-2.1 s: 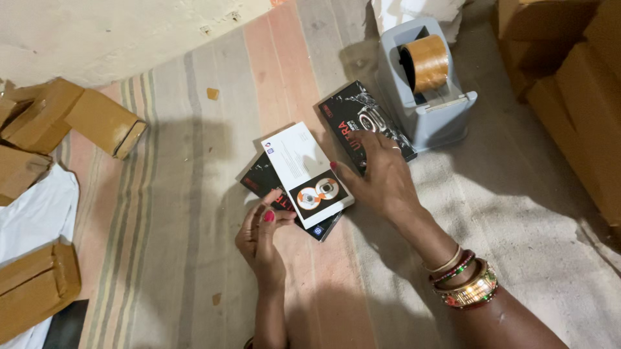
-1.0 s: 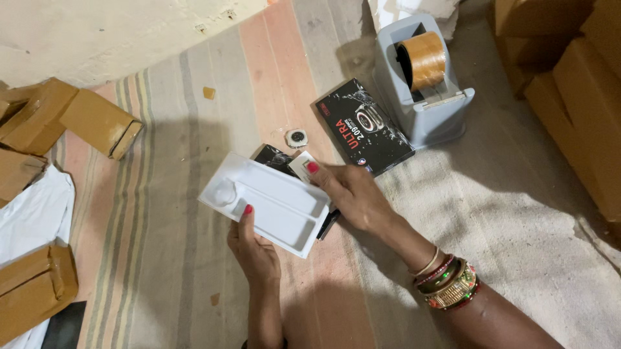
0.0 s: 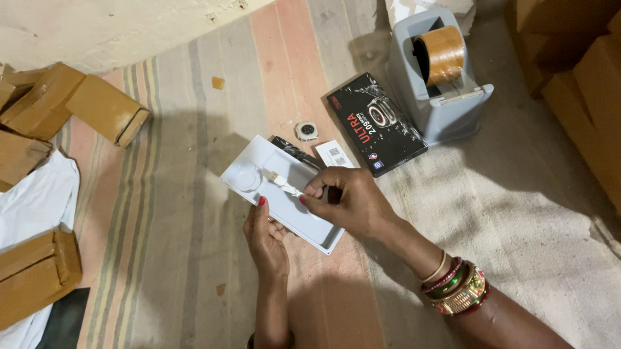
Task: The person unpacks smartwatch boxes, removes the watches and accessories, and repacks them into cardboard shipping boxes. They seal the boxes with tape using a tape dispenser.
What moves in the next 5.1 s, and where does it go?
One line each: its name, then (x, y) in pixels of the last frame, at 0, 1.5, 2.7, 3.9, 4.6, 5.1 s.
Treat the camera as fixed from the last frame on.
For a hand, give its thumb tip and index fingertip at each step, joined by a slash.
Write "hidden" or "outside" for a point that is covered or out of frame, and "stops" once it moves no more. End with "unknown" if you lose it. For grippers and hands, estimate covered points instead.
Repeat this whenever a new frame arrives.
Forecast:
white smartwatch box tray: (283, 195) (269, 198) (260, 201) (259, 197) (266, 211) (287, 211)
white charging cable: (291, 189) hidden (293, 192) (290, 189) (285, 222) (310, 226)
black ribbed watch strap: hidden hidden (334, 165) (271, 215) (268, 230) (288, 230)
smartwatch body: (307, 130) (307, 130) (307, 130) (307, 130) (336, 153) (359, 171)
white instruction leaflet: (336, 158) (296, 170) (344, 162) stops
left hand: (260, 206)/(275, 195) (243, 207)/(258, 194) (228, 214)/(241, 203) (229, 210)/(244, 198) (225, 206)/(246, 195) (250, 201)/(267, 199)
right hand: (306, 200)/(308, 195) (316, 188)/(315, 170) (339, 178)/(330, 167) (328, 178)/(318, 172) (298, 143)/(291, 130) (397, 124)/(350, 151)

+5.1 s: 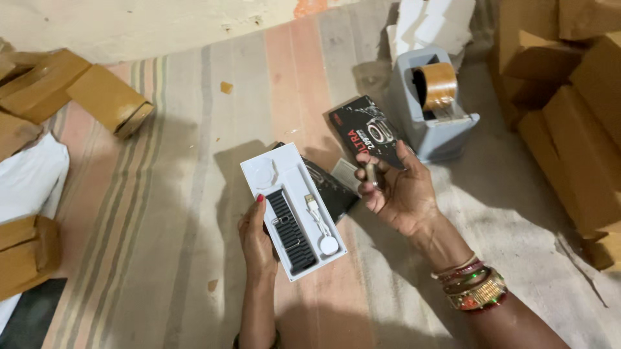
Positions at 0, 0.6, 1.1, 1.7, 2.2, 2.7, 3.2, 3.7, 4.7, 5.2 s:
white smartwatch box tray: (293, 211) (301, 215) (307, 220) (354, 229) (354, 230) (288, 209) (281, 207) (304, 200) (297, 202) (278, 214)
black ULTRA smartwatch box lid: (371, 136) (371, 136) (371, 136) (371, 136) (371, 136) (371, 136) (371, 136) (371, 136) (308, 162) (295, 189)
white charging cable: (320, 223) (327, 229) (330, 238) (387, 240) (351, 222) (320, 207) (311, 202) (322, 185) hidden hidden
black ribbed watch strap: (290, 231) (297, 233) (301, 237) (358, 247) (362, 252) (295, 227) (290, 223) (326, 229) (314, 228) hidden
smartwatch body: (371, 174) (400, 163) (376, 172) (335, 180) (327, 190) (248, 187) (240, 189) (266, 182) (261, 184) hidden
white instruction leaflet: (346, 175) (346, 175) (346, 175) (346, 175) (346, 175) (346, 175) (370, 172) (331, 185) (317, 204) hidden
left hand: (260, 198)/(274, 198) (269, 199)/(285, 200) (276, 202)/(293, 204) (332, 225)/(336, 215) (333, 227)/(337, 224) (256, 216)/(263, 205) (251, 214)/(260, 204) (279, 208)/(290, 201) (271, 203)/(282, 200) (256, 203)/(285, 203)
right hand: (404, 138)/(360, 158) (432, 122)/(363, 126) (376, 143)/(352, 166) (341, 181)/(340, 170) (334, 193)/(340, 192) (374, 172)/(392, 142) (371, 187)/(378, 170) (330, 202)/(336, 189) (339, 202)/(333, 157) (335, 244)/(312, 179)

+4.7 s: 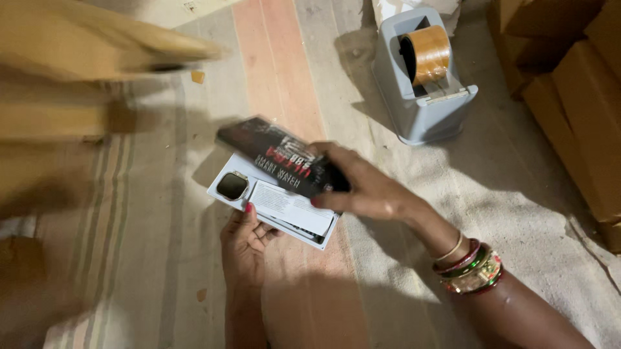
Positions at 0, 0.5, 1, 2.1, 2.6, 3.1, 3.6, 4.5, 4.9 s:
white smartwatch box tray: (275, 202) (255, 217) (261, 224) hidden hidden hidden hidden hidden hidden
black ULTRA smartwatch box lid: (281, 158) (272, 188) (273, 188) (309, 203) (338, 220) (354, 130) (381, 90) (374, 89) (373, 95)
brown cardboard shipping box: hidden (166, 155) (166, 155) (166, 155) (166, 155) (172, 156) (304, 213) (277, 210) (279, 216)
left hand: (246, 206)/(259, 201) (228, 208)/(263, 204) (217, 213)/(241, 209) (298, 221)/(287, 203) (318, 227)/(306, 205) (240, 180)/(222, 186) (373, 215)/(368, 193) (335, 178)/(314, 166) (358, 200)/(307, 152)
right hand: (314, 205)/(307, 151) (314, 251)/(285, 179) (327, 248)/(275, 189) (336, 212)/(331, 178) (355, 213)/(338, 184) (373, 132)/(374, 112) (403, 100)/(411, 83) (383, 109)/(405, 92) (366, 124)/(393, 96)

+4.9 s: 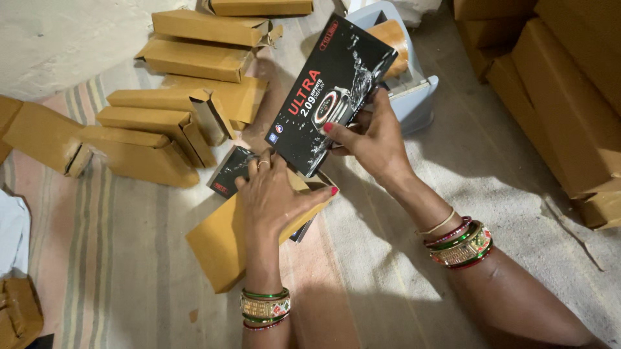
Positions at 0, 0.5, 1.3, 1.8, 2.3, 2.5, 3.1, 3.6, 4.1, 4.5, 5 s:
black ULTRA smartwatch box lid: (330, 96) (332, 102) (312, 138) (304, 154) (288, 171) (286, 169) (301, 158) (305, 156) (311, 159) (314, 159) (324, 177)
brown cardboard shipping box: (254, 226) (251, 226) (247, 236) (244, 237) (244, 232) (242, 227) (254, 207) (256, 206) (254, 205) (254, 205) (261, 204)
left hand: (334, 200)/(281, 158) (325, 187)/(270, 146) (311, 224)/(259, 144) (298, 217)/(267, 148) (309, 208)/(253, 126) (298, 226)/(247, 143) (302, 213)/(257, 128) (303, 209)/(261, 129) (307, 211)/(273, 126) (304, 214)/(274, 129) (310, 216)/(280, 129)
right hand: (329, 125)/(352, 94) (328, 140)/(347, 99) (314, 163)/(322, 132) (312, 148)/(350, 106) (298, 163)/(295, 167) (305, 169)/(307, 176) (317, 160)/(313, 158) (318, 155)/(313, 156) (310, 160)/(311, 164) (316, 155)/(312, 156) (317, 164)/(315, 167)

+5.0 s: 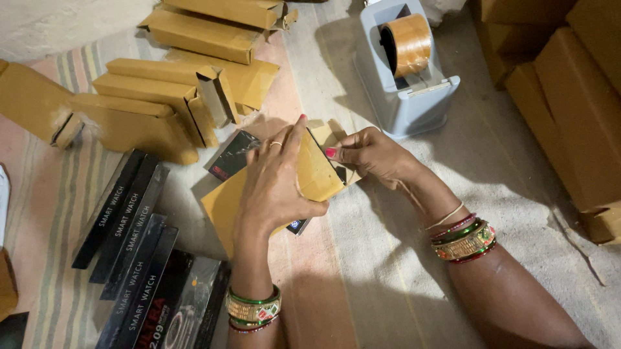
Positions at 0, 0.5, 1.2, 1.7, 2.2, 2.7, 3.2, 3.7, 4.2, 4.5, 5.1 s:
brown cardboard shipping box: (273, 191) (274, 201) (274, 204) (274, 204) (273, 204) (273, 206) (272, 202) (263, 202) stops
strip of clear tape: hidden hidden hidden hidden hidden hidden hidden hidden (439, 66) (434, 77) (378, 100)
left hand: (320, 208)/(297, 115) (348, 191)/(311, 137) (347, 189)/(287, 125) (348, 193)/(305, 124) (347, 190)/(307, 147) (347, 187)/(299, 126) (348, 184)/(315, 145) (341, 181)/(311, 147) (338, 179)/(307, 142) (335, 176)/(308, 143) (324, 185)/(306, 139)
right hand: (331, 155)/(327, 158) (339, 138)/(346, 131) (330, 160)/(333, 148) (326, 157)/(331, 147) (324, 155)/(330, 154) (325, 156)/(324, 154) (346, 138)/(345, 132) (418, 69)/(447, 72) (460, 69)/(458, 57) (463, 70)/(458, 80) (455, 113)/(467, 112)

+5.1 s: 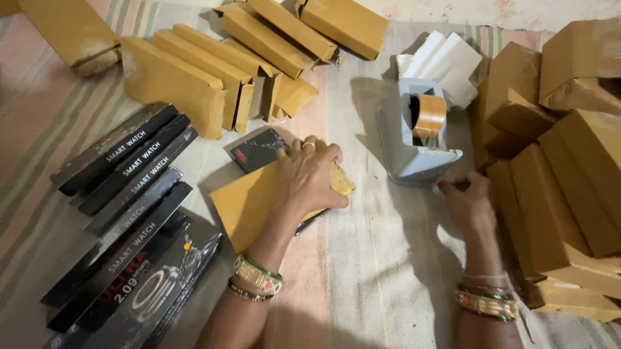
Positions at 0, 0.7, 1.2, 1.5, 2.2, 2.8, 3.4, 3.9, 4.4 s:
brown cardboard shipping box: (279, 196) (296, 201) (294, 207) (294, 206) (279, 209) (286, 205) (318, 169) (305, 173) (302, 172)
strip of clear tape: (409, 149) (354, 146) (328, 155) (331, 156) (307, 152) (309, 146) (329, 116) hidden hidden
left hand: (337, 202)/(336, 159) (317, 191)/(314, 133) (316, 189)/(325, 149) (304, 183)/(307, 139) (301, 187)/(301, 139) (297, 176)/(291, 137) (277, 133)/(267, 91) (274, 139)/(260, 132) (269, 139)/(258, 139)
right hand: (444, 183)/(452, 185) (368, 153)/(371, 146) (337, 162)/(372, 129) (370, 150)/(410, 125) (322, 165)/(319, 148) (339, 155)/(336, 147) (326, 182)/(328, 146) (282, 207)/(284, 157) (312, 176)/(318, 145)

